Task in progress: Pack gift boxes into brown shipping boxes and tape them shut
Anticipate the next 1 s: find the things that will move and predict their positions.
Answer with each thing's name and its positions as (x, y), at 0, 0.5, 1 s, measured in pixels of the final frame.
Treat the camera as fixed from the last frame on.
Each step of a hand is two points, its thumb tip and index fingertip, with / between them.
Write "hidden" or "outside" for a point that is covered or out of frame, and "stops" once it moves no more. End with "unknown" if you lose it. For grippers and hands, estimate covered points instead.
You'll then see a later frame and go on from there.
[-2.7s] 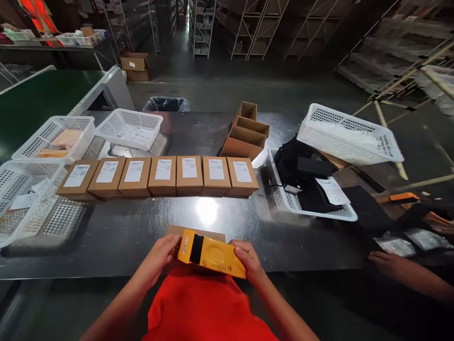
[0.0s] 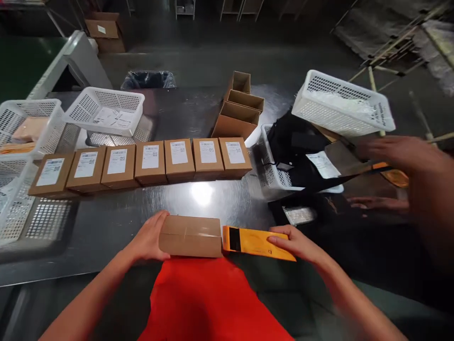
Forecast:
yellow tape dispenser: (259, 243) (205, 238) (202, 235)
brown cardboard shipping box: (190, 237) (149, 235) (149, 235)
right hand: (263, 236)/(278, 244) (216, 234)/(221, 238) (206, 231)/(211, 236)

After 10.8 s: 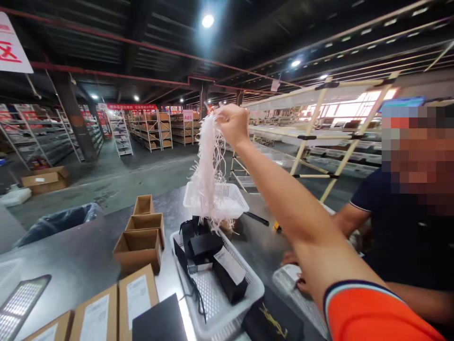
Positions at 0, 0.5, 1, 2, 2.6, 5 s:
black gift box with hinged lid: (160, 325) (160, 325) outside outside stops
bunch of white shredded paper: (209, 170) (197, 229) (214, 211) (207, 270) (206, 267) outside
right hand: (216, 115)/(209, 116) (206, 187)/(200, 188) (217, 163)/(211, 166) (217, 228)/(207, 219) (221, 239)/(214, 225) outside

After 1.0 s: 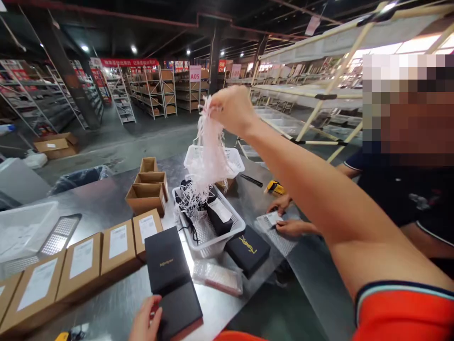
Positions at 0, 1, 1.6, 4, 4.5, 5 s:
black gift box with hinged lid: (172, 284) (173, 273) (173, 273) (173, 273) (166, 266) (166, 266)
bunch of white shredded paper: (207, 156) (199, 203) (199, 204) (167, 290) (171, 298) (172, 298)
left hand: (160, 303)/(160, 301) (190, 192)/(188, 194) (188, 188)/(186, 191) (152, 307)/(152, 311) (157, 319)/(158, 305) (171, 324)/(172, 323)
right hand: (211, 108)/(206, 111) (209, 172)/(201, 166) (214, 186)/(209, 177) (185, 291)/(184, 283) (191, 298)/(184, 293) (182, 307)/(177, 314)

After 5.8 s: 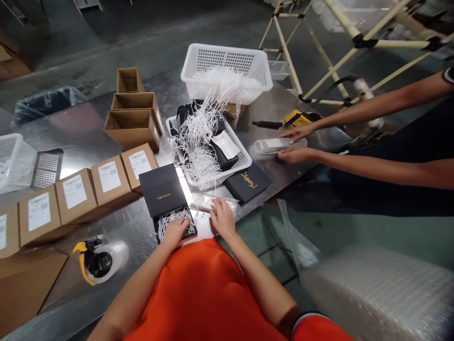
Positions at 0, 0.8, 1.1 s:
bubble-wrapped pink item: (213, 204) (231, 223) (239, 222)
left hand: (186, 229)/(189, 224) (199, 211)/(200, 207) (180, 223)/(179, 224)
right hand: (212, 211)/(210, 201) (248, 235)/(241, 222) (253, 237)/(251, 222)

